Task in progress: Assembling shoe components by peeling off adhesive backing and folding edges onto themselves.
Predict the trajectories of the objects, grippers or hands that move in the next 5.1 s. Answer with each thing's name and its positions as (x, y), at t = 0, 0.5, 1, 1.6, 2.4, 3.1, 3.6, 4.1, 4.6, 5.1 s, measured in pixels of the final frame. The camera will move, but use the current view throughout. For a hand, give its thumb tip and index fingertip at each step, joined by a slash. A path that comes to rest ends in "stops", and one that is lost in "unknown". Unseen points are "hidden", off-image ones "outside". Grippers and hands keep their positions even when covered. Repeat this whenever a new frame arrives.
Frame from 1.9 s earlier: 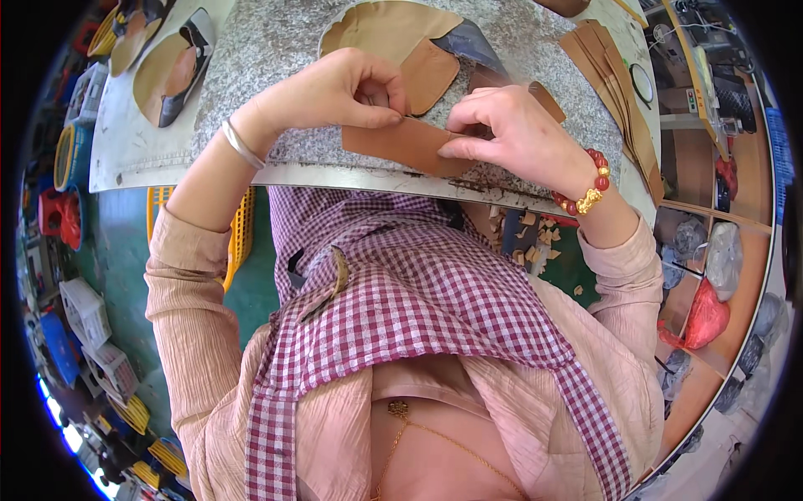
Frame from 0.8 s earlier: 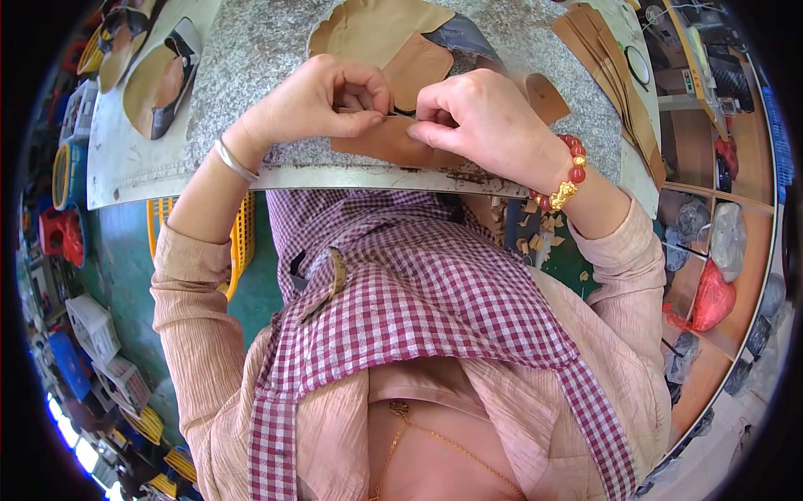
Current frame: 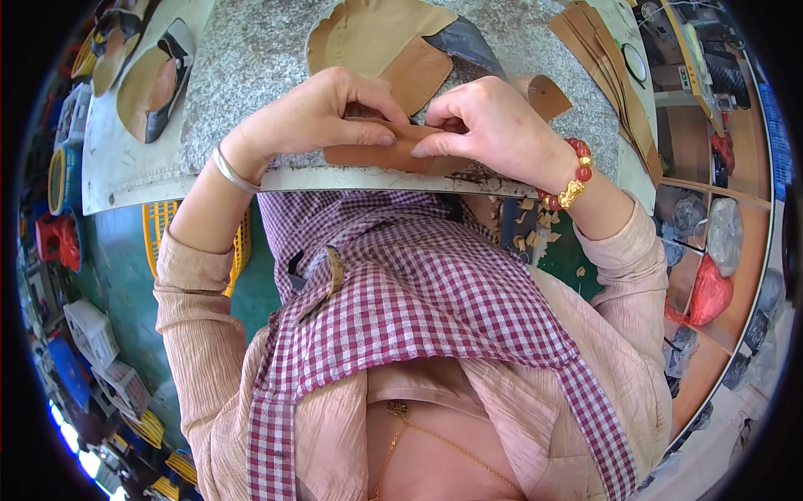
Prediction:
brown shoe upper with tan lining: (395, 48) (407, 46) (411, 45) (397, 28) (375, 42) (362, 58) (363, 55) (373, 55) (371, 65) (367, 75)
tan leather lining strip: (404, 153) (414, 152) (419, 147) (407, 124) (401, 178) (396, 157) (403, 149) (397, 154) (397, 174) (383, 190)
left hand: (382, 141)/(388, 135) (394, 130)/(397, 129) (393, 115)/(398, 112) (332, 80)/(362, 23) (375, 151)/(388, 106) (363, 170)/(362, 145) (370, 154)/(373, 132) (375, 151)/(370, 141) (360, 177)/(348, 169) (352, 181)/(340, 168)
right hand: (427, 150)/(449, 139) (437, 144)/(463, 143) (447, 144)/(468, 147) (473, 80)/(478, 52) (417, 210)/(436, 194) (426, 131)/(439, 121) (429, 131)/(442, 126) (421, 137)/(439, 134) (413, 154)/(433, 151) (392, 165)/(415, 162)

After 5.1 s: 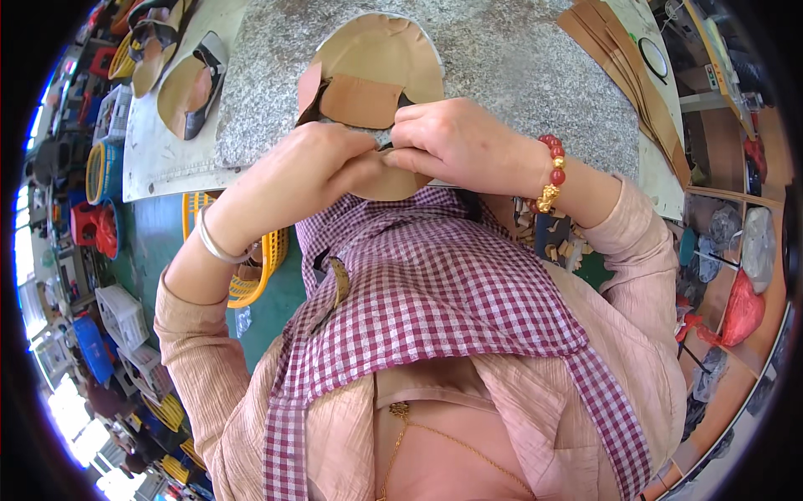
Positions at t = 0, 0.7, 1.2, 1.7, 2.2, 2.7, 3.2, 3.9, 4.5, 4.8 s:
brown shoe upper with tan lining: (374, 78) (367, 92) (366, 97) (360, 99) (365, 100) (366, 105) (366, 100) (404, 75) outside outside
tan leather lining strip: (391, 182) (386, 189) (403, 192) (397, 185) (392, 189) (403, 194) (410, 178) (402, 128) outside outside
left hand: (364, 173)/(353, 162) (359, 194)/(365, 178) (373, 187)/(383, 171) (385, 188)/(389, 171) (387, 189)/(398, 168) (390, 193)/(403, 157) (400, 190)/(410, 144) (366, 164)/(346, 158) unknown
right hand: (398, 158)/(422, 156) (404, 171)/(415, 164) (406, 167)/(417, 160) (408, 168)/(412, 159) (410, 161)/(412, 151) (405, 161)/(405, 149) (411, 117)/(424, 91) (443, 18)/(433, 18) outside outside

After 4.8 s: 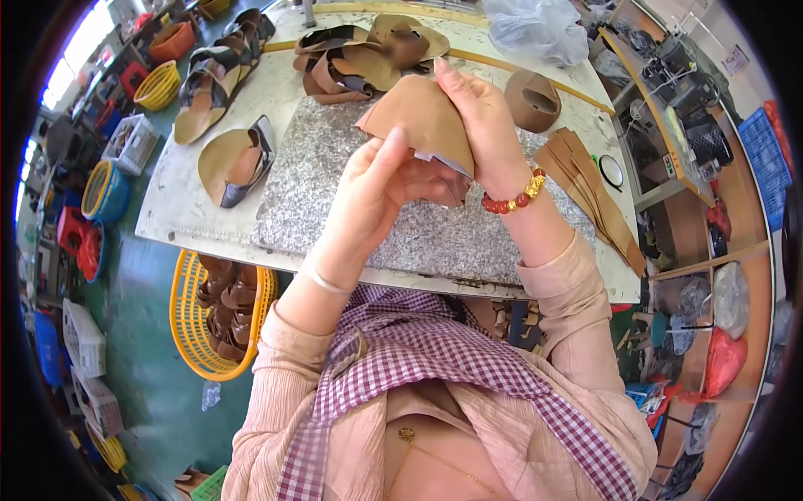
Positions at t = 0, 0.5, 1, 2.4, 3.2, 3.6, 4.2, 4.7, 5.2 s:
brown shoe upper with tan lining: (418, 125) (386, 111) (411, 121) (531, 112) stops
brown shoe upper with tan lining: (236, 163) (236, 163) (236, 163) (229, 165) (324, 101) (438, 167) (432, 150) (434, 161) (437, 167)
tan leather lining strip: (418, 119) (386, 108) (411, 121) hidden hidden hidden hidden hidden hidden
left hand: (388, 130)/(425, 144) (409, 139)/(410, 122) (353, 128)/(334, 106) (285, 176)/(283, 163) (313, 92)/(317, 91) (442, 205)/(436, 198) (431, 207)/(434, 194) (416, 218)/(417, 206) (418, 226)/(415, 207)
right hand: (440, 68)/(422, 99) (413, 82)/(425, 65) (414, 91)/(418, 83) (544, 132)/(547, 124) (503, 163)/(494, 142) (476, 124)/(461, 125) (452, 210)/(445, 189) (440, 214)/(441, 205) (554, 135)/(556, 138)

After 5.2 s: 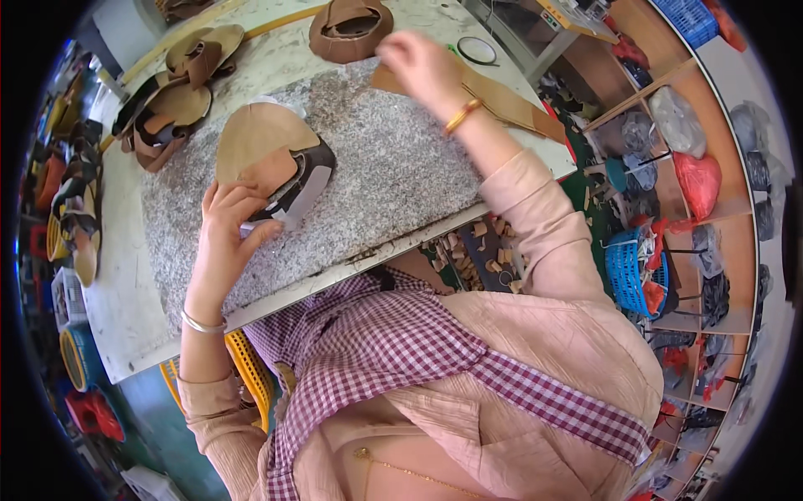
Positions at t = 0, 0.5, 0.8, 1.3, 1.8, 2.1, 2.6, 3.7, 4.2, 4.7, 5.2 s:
brown shoe upper with tan lining: (272, 160) (269, 162) (269, 162) (269, 162) (265, 159) (265, 160) (267, 160) (268, 166) (272, 169) (278, 172) (236, 168)
tan leather lining strip: (483, 95) (470, 63) (398, 117) (346, 294) (281, 246) (278, 242) (278, 241) (284, 248) (298, 246) (310, 244) (262, 235)
left hand: (279, 233)/(268, 217) (281, 230)/(274, 209) (344, 210)/(324, 155) (330, 307)/(334, 297) (258, 237)/(256, 239) (257, 236)/(254, 241) (258, 233)/(256, 235) (270, 236)/(268, 238) (284, 228)/(283, 230) (295, 225)/(293, 223) (226, 209)/(215, 195)
right hand: (379, 50)/(387, 51) (464, 59)/(467, 56) (395, 107)/(380, 89) (332, 294)/(307, 263) (302, 215)/(317, 210) (303, 210)/(321, 204) (300, 211)/(315, 203) (314, 221)/(317, 212) (319, 224)/(327, 215) (333, 224)/(344, 215) (277, 195)/(271, 188)

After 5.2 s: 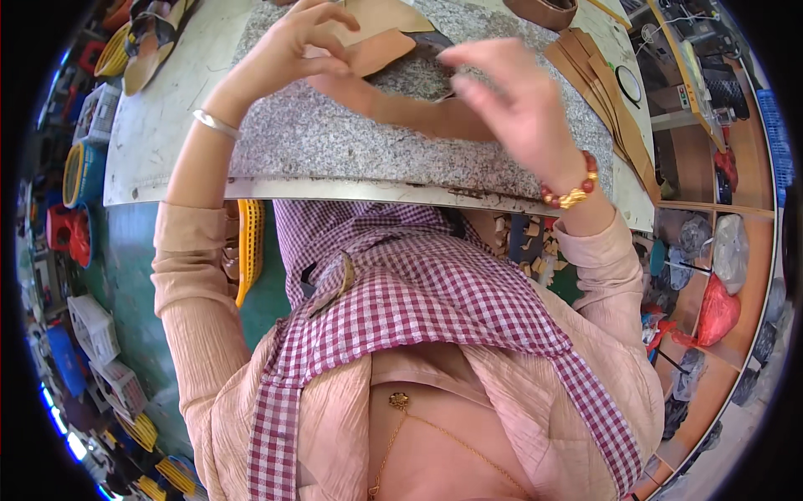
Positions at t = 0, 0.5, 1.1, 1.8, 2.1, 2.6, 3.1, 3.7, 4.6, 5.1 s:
brown shoe upper with tan lining: (383, 40) (370, 47) (375, 59) (361, 73) (354, 81) (354, 85) (349, 97) (346, 98) (342, 108) (336, 114)
tan leather lining strip: (408, 113) (447, 115) (429, 145) (379, 168) (360, 165) (358, 175) (358, 178) (365, 172) (365, 193) (377, 192)
left hand: (362, 69)/(357, 49) (430, 127)/(416, 103) (400, 156)/(382, 146) (338, 166)/(331, 151) (331, 186)/(327, 162) (335, 174)/(336, 160) (332, 183)/(346, 169) (361, 169)/(358, 161) (357, 197)/(347, 194) (360, 200)/(348, 198)
right hand: (442, 85)/(437, 76) (439, 86)/(457, 83) (427, 130)/(446, 121) (366, 153)/(381, 141) (383, 158)/(407, 152) (388, 158)/(406, 153) (384, 160)/(398, 159) (379, 156)/(391, 147) (375, 189)/(394, 177) (386, 175)/(393, 170)

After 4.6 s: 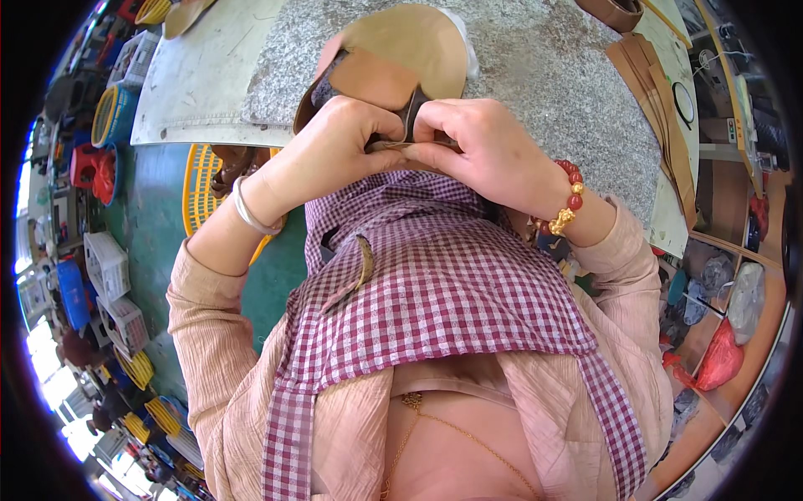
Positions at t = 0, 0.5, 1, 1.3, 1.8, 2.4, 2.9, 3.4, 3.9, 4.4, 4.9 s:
brown shoe upper with tan lining: (389, 69) (382, 74) (381, 68) (377, 71) (372, 71) (379, 73) (389, 58) (440, 42) outside (451, 41) (470, 69)
tan leather lining strip: (401, 160) (413, 161) (410, 145) (410, 143) (413, 134) (414, 135) (421, 118) (434, 68) outside (471, 48) (495, 164)
left hand: (392, 161)/(382, 157) (396, 165)/(383, 161) (392, 161)/(385, 156) (391, 155)/(383, 152) (397, 142)/(401, 128) (396, 147)/(399, 130) (410, 126)/(407, 98) (389, 71)/(392, 70) outside outside (542, 137)/(510, 147)
right hand: (413, 155)/(434, 146) (426, 143)/(434, 139) (422, 131)/(432, 120) (428, 126)/(432, 116) (431, 105)/(433, 99) (433, 111)/(436, 104) (436, 67)/(432, 67) (503, 9)/(476, 10) outside outside (583, 11)/(561, 2)

